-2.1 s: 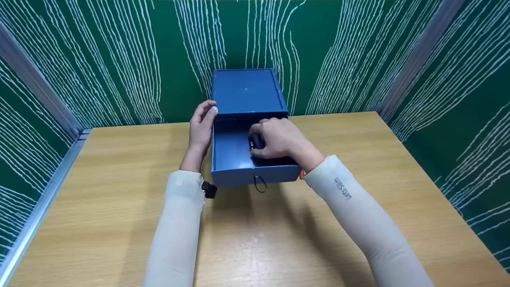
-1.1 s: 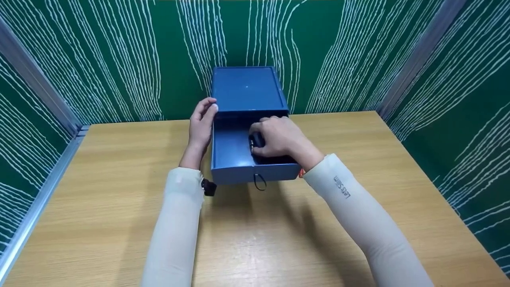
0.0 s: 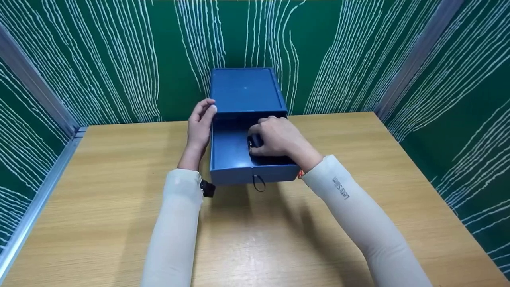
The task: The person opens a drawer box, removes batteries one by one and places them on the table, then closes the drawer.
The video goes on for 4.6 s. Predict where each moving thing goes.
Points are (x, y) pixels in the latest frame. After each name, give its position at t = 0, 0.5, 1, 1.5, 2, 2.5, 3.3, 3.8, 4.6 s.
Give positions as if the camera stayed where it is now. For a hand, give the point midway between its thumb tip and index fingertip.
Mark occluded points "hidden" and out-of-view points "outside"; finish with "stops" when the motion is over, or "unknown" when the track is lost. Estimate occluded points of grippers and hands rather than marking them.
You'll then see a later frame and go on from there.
black and gold battery: (250, 144) (250, 144) (250, 141) (250, 139) (252, 136) (257, 131) (267, 125) (278, 123) (292, 125)
right hand: (260, 142) (261, 141) (261, 140) (260, 137) (261, 134) (268, 131) (278, 125) (288, 123) (301, 126)

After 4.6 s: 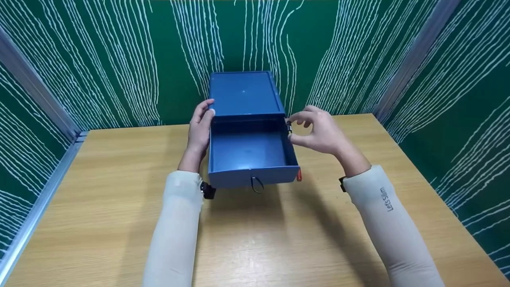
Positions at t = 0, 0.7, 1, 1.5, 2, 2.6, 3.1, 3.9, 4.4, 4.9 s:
black and gold battery: (289, 128) (299, 137) (300, 141) (302, 149) (304, 155) (306, 161) (307, 165) (307, 168) stops
right hand: (298, 129) (309, 136) (310, 140) (313, 148) (315, 154) (316, 161) (317, 165) (317, 168) stops

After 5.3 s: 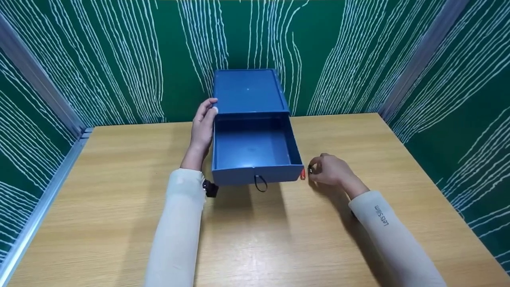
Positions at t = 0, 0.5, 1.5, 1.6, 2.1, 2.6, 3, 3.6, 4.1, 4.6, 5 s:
right hand: (320, 170) (319, 172) (317, 167) (317, 167) (317, 164) (322, 158) (322, 155) (323, 156) (325, 155) (324, 162) (319, 170)

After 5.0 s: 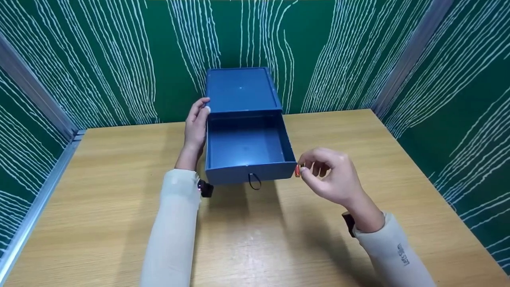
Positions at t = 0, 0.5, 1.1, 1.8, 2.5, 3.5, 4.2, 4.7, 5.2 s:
blue drawer with black loop handle: (247, 153) (247, 153) (247, 153) (247, 153) hidden (246, 149) (246, 146) (245, 140) (245, 135)
right hand: (312, 166) (296, 181) (280, 188) (269, 188) unknown

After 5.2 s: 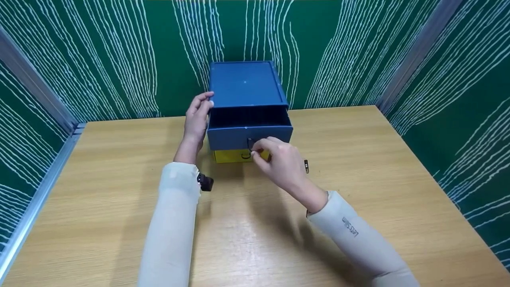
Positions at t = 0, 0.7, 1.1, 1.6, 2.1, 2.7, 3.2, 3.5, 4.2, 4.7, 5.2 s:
blue drawer with black loop handle: (249, 132) (249, 124) (249, 120) stops
right hand: (263, 150) (263, 136) (263, 130) (262, 126) (261, 126) (264, 142) (261, 143) (260, 142) (259, 145) (261, 152) (263, 162)

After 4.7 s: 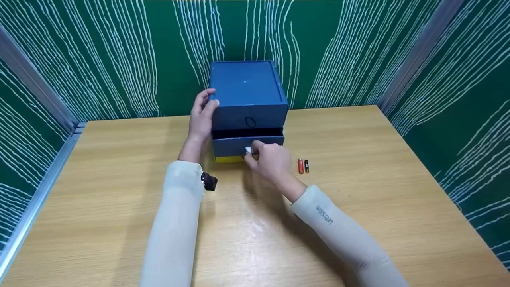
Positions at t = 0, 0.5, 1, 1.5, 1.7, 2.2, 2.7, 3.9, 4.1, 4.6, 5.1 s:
blue drawer with white pull tab: (248, 143) (249, 148) (250, 153) (250, 155) (250, 156) stops
right hand: (261, 152) (263, 162) (264, 172) (267, 177) (267, 178) (267, 180) (267, 185) (272, 181) (273, 172) (271, 161) (266, 145)

